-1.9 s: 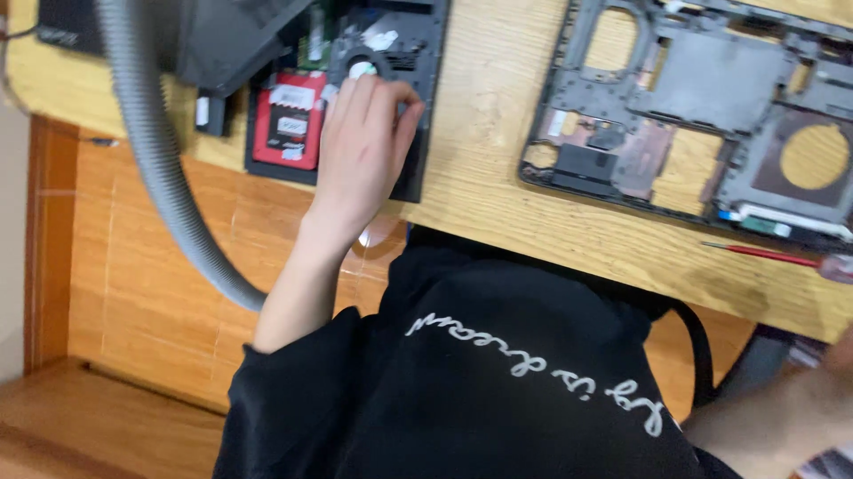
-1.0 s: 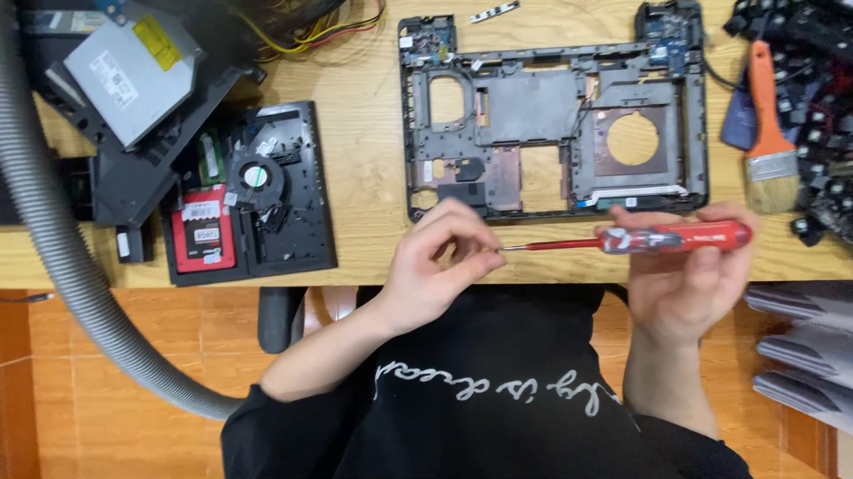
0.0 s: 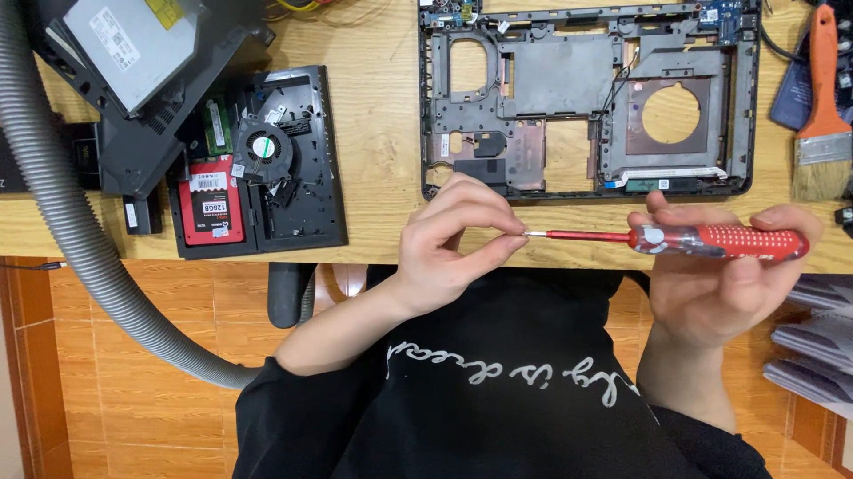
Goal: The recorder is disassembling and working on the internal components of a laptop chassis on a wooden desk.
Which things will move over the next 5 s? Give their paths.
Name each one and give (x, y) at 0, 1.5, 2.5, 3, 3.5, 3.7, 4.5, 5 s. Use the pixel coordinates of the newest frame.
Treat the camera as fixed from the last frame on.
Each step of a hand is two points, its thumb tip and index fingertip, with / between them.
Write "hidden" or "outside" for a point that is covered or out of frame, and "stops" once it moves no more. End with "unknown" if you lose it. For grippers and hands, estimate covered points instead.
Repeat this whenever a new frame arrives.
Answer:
red Philips screwdriver: (680, 239) (763, 200) (706, 195) (696, 183) (694, 173) (708, 178) (717, 189) (710, 195)
left hand: (520, 242)/(515, 228) (610, 179)/(604, 172) (614, 178)/(609, 170) (616, 180)/(617, 170) (657, 210)/(675, 160) (662, 208)/(683, 169) (683, 217)/(707, 175) (683, 212)/(722, 170)
right hand: (732, 254)/(754, 223) (781, 205)/(838, 176) (685, 197)/(740, 154) (664, 189)/(720, 150) (653, 175)/(727, 165) (686, 219)/(734, 144) (706, 212)/(739, 167) (710, 224)/(738, 172)

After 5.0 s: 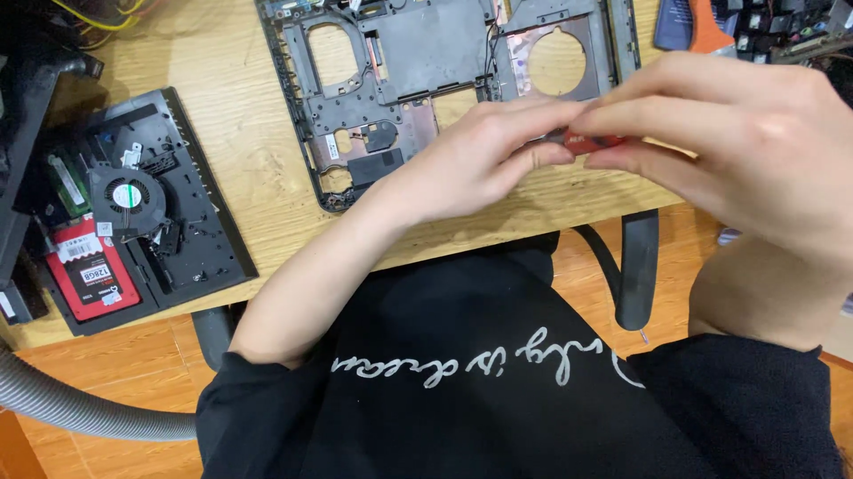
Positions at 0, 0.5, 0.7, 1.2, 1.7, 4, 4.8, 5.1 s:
left hand: (567, 163)/(591, 111) (567, 167)/(577, 112) (567, 169)/(593, 116) (557, 159)/(583, 121) (559, 155)/(580, 108) (237, 206)/(231, 201) (271, 218)/(268, 206) (331, 222)/(329, 206)

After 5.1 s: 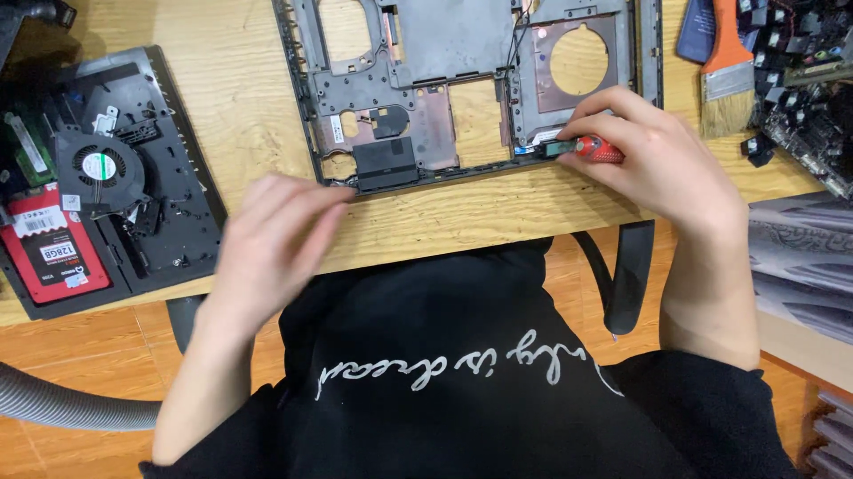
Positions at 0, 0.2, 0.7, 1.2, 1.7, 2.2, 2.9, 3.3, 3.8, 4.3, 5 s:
red Philips screwdriver: (597, 150) (606, 139) (616, 139) (613, 149) (610, 144) (612, 145) (606, 148) (625, 143) (678, 149) (651, 156) (648, 145)
small black and green speaker module: (561, 148) (569, 140) (568, 138) (569, 144) (563, 143) (565, 145) (572, 140) (571, 145) (578, 144) (576, 140) (573, 133)
left hand: (341, 209)/(341, 192) (417, 218)/(417, 198) (530, 161)/(539, 125) (529, 160)/(543, 133) (532, 153)/(544, 129) (532, 156)/(544, 131) (527, 158)/(528, 126) (532, 164)/(528, 141) (529, 167)/(527, 146) (529, 165)/(527, 146) (525, 159)/(527, 142)
right hand: (562, 162)/(567, 134) (565, 157)/(571, 128) (576, 149)/(577, 125) (570, 163)/(571, 134) (568, 159)/(570, 135) (569, 160)/(569, 137) (562, 164)/(574, 130) (591, 142)/(603, 116) (677, 139)/(681, 132) (648, 141)/(676, 137) (648, 158)/(694, 107)

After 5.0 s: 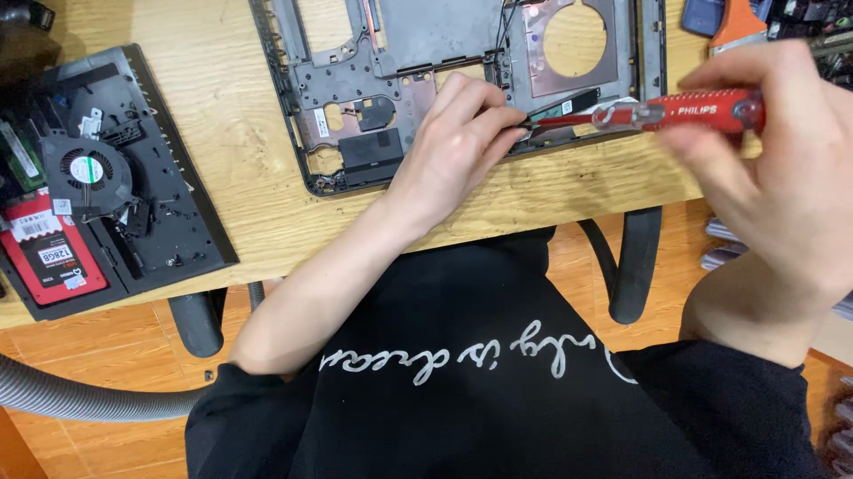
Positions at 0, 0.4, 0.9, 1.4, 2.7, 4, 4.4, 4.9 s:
red Philips screwdriver: (653, 114) (646, 130) (649, 126) (646, 127) (651, 116) (764, 149) (597, 105) (604, 125)
left hand: (519, 135)/(519, 115) (519, 136)/(518, 115) (519, 138)/(519, 118) (520, 139)/(519, 119) (521, 140)/(519, 118) (526, 141)/(524, 117) (520, 114)/(513, 102) (521, 117)/(518, 96)
right hand: (654, 129)/(707, 66) (669, 137)/(713, 86) (651, 142)/(691, 94) (672, 120)/(713, 61) (660, 129)/(708, 61) (758, 80)/(740, 82) (561, 111)/(557, 84) (562, 132)/(553, 93)

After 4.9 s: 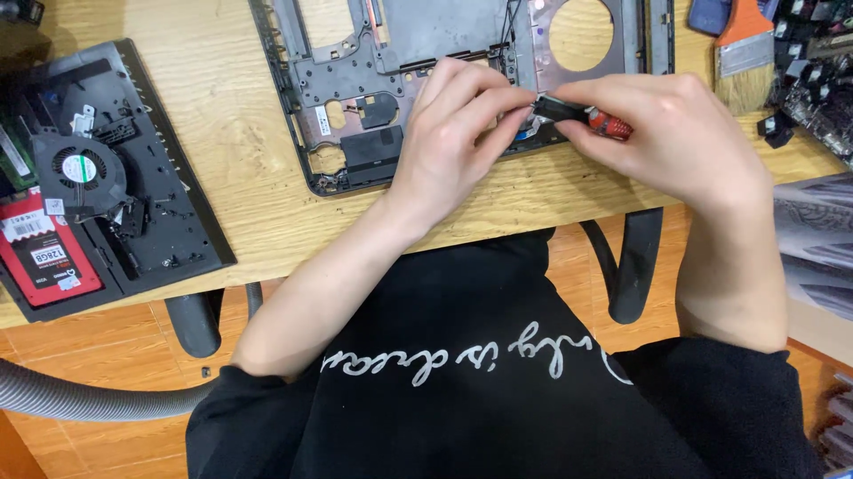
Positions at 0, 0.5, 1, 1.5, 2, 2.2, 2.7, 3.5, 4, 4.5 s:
red Philips screwdriver: (609, 125) (604, 137) (743, 172) (672, 173) (661, 167) (663, 164) (654, 149) (668, 120) (652, 115) (663, 130)
small black and green speaker module: (561, 109) (569, 126) (546, 152) (545, 159) (549, 166) (551, 166) (547, 161) (553, 153) stops
left hand: (526, 116)/(524, 95) (529, 154)/(528, 117) (516, 147)/(522, 119) (515, 150)/(520, 124) (521, 155)/(526, 129) (522, 155)/(527, 131) (527, 155)/(525, 131) (530, 145)/(526, 131) stops
right hand: (566, 132)/(558, 92) (558, 137)/(575, 100) (681, 139)/(682, 104) (687, 172)/(711, 159) (670, 156)/(692, 154) (681, 152)/(699, 150) (641, 136)/(713, 128) (649, 147)/(705, 65) (661, 139)/(714, 46) (674, 162)/(703, 80)

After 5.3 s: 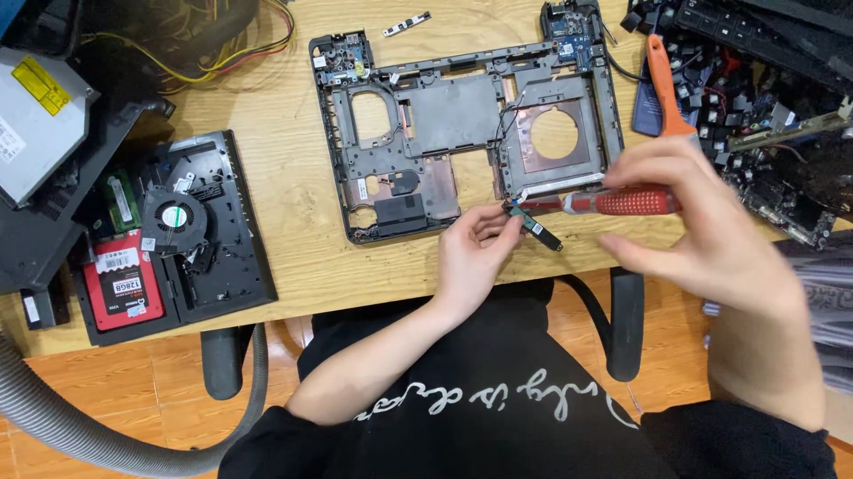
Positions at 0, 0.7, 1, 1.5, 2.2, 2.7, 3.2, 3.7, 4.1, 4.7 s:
red Philips screwdriver: (602, 202) (634, 179) (651, 181) (647, 202) hidden hidden hidden hidden hidden hidden
small black and green speaker module: (537, 228) (536, 229) (536, 233) (540, 247) (540, 247) (556, 237) (554, 214) (552, 205) stops
left hand: (518, 223)/(512, 209) (518, 223)/(515, 201) (513, 226)/(497, 185) (519, 233)/(516, 216) (244, 261)/(235, 255) (206, 254)/(200, 254) (267, 257)/(266, 249) (496, 230)/(490, 218) (521, 209)/(511, 203) (519, 198)/(507, 188)
right hand: (610, 227)/(624, 168) (696, 142)/(715, 116) (720, 149)/(732, 119) (722, 173)/(705, 162) (623, 185)/(639, 169) (587, 213)/(606, 198) (574, 212)/(574, 194) (558, 221)/(555, 200) (564, 223)/(553, 205) (564, 229)/(550, 207)

